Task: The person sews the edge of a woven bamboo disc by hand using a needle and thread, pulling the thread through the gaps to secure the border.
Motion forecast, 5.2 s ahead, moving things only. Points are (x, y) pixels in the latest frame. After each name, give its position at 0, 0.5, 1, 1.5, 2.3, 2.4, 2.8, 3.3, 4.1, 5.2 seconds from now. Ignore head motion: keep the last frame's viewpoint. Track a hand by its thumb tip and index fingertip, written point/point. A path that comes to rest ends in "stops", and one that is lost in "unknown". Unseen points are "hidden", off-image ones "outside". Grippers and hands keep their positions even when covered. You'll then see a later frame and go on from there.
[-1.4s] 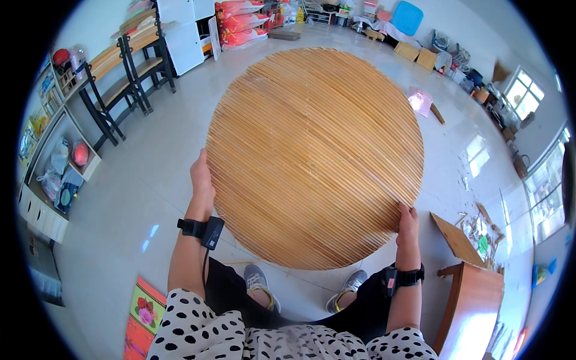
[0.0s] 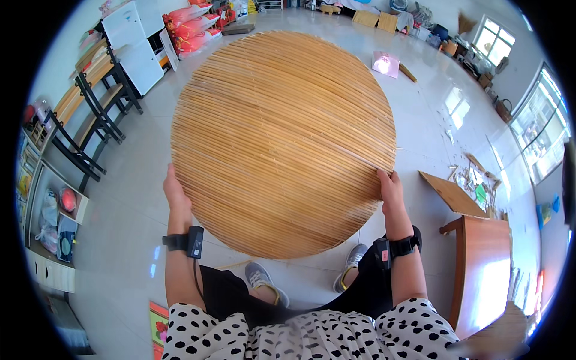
round woven bamboo disc: (283, 142) (283, 142) (285, 141) (285, 144) (289, 153) (288, 152) (288, 158) (315, 173) (308, 215) (286, 230)
left hand: (169, 165)/(182, 162) (168, 164)/(182, 161) (168, 165)/(181, 162) (167, 166)/(179, 163) (163, 169)/(182, 167) (163, 168)/(182, 166) (170, 164)/(185, 164) (177, 154)/(182, 154) (257, 255)/(255, 240) (311, 280)/(290, 245)
right hand: (379, 169)/(381, 171) (379, 169)/(380, 170) (382, 167)/(381, 169) (383, 165)/(379, 165) (391, 165)/(383, 160) (392, 166)/(383, 160) (399, 164)/(388, 158) (400, 168)/(392, 160) (340, 194)/(340, 191) (307, 238)/(299, 227)

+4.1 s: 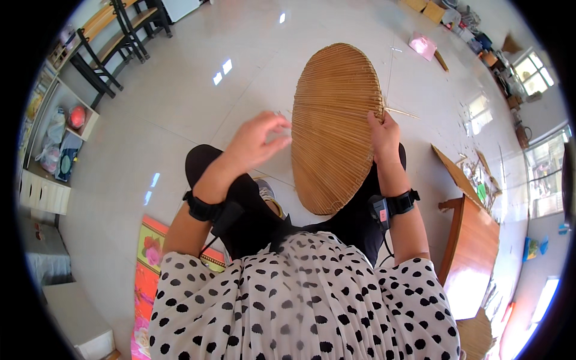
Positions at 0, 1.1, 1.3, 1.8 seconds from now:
round woven bamboo disc: (336, 126) (317, 126) (318, 120) (317, 117)
left hand: (287, 138)/(287, 125) (329, 185)/(317, 143) (332, 177)/(316, 140) (317, 188)/(301, 142)
right hand: (370, 112)/(368, 113) (336, 137)/(328, 130) (333, 153)/(325, 145) (319, 167)/(320, 153)

